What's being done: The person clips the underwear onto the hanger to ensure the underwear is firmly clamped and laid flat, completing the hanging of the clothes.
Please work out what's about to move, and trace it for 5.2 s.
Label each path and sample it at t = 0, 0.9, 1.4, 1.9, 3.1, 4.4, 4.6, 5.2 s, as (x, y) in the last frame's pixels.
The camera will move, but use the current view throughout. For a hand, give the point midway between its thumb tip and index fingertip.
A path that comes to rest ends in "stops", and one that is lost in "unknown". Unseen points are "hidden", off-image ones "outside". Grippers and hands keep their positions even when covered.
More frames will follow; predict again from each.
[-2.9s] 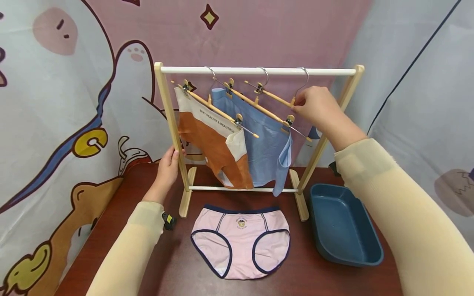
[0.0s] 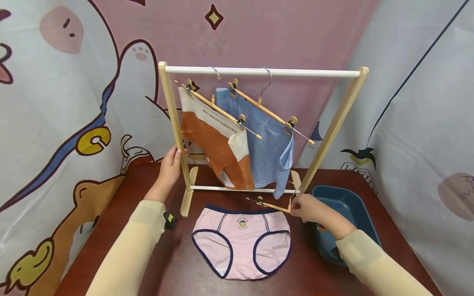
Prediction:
wooden clip hanger: (289, 211) (249, 223) (242, 208) (243, 206) stops
left hand: (187, 147) (187, 147) (187, 147) (188, 147) (187, 147) (206, 199) (210, 206) (211, 209)
right hand: (297, 214) (258, 225) (249, 210) (250, 208) (249, 206) (234, 203) (226, 199) (221, 198)

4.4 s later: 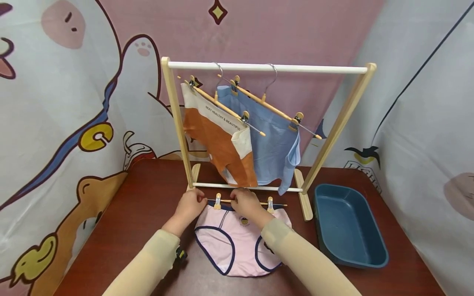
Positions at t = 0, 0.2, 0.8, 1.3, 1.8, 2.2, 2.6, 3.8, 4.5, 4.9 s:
left hand: (209, 197) (212, 204) (213, 207) (213, 204) (214, 206) (215, 206) (218, 207) (218, 202) (214, 203) (212, 203)
right hand: (237, 201) (229, 197) (224, 196) (223, 193) (222, 194) (224, 193) (223, 192) (222, 192) (229, 190) (253, 194)

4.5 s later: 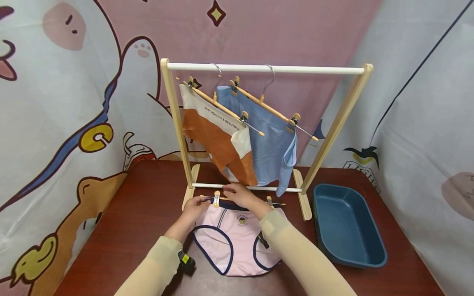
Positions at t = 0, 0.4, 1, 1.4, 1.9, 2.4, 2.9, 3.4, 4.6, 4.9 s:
left hand: (214, 203) (211, 203) (223, 204) (254, 217) (258, 213) (262, 212) (267, 210) (267, 204) (269, 212) (270, 212)
right hand: (228, 191) (252, 194) (274, 201) (276, 202) (275, 199) (273, 196) stops

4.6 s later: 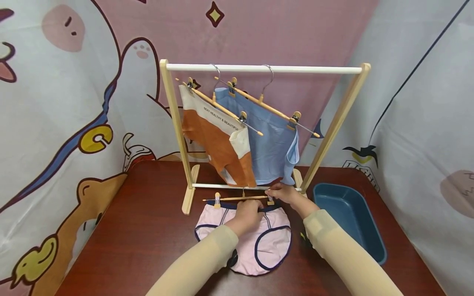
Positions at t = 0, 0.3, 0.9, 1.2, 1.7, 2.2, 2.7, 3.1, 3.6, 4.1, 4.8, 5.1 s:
left hand: (269, 212) (270, 211) (271, 213) (271, 214) (271, 214) (272, 214) (271, 214) (269, 212) (268, 211) (266, 200) (272, 197) (273, 199)
right hand: (273, 194) (273, 194) (274, 196) (274, 196) (274, 196) (273, 196) (272, 196) (272, 196) (271, 197) (273, 195) (285, 203) (280, 211)

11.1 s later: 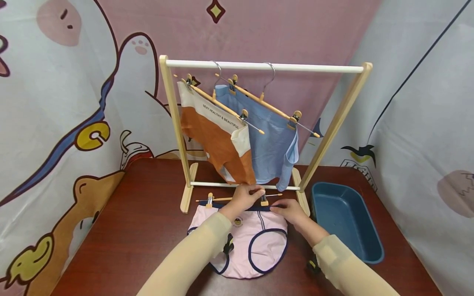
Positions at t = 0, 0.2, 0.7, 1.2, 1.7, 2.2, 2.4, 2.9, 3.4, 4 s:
wooden clip hanger: (238, 198) (237, 198) (238, 199) (238, 200) (240, 203) (240, 203) (240, 203) (240, 203) (241, 205) (248, 216)
pink underwear with navy trim: (238, 239) (238, 239) (238, 238) (240, 237) (243, 238) (243, 239) (243, 239) (243, 239) (244, 240) (249, 246)
left hand: (270, 190) (269, 190) (270, 191) (270, 193) (272, 196) (235, 205) (204, 186) (184, 153) (187, 151) (188, 151)
right hand: (277, 208) (279, 206) (279, 203) (280, 201) (285, 202) (281, 198) (271, 197) (248, 200) (245, 203) (253, 216)

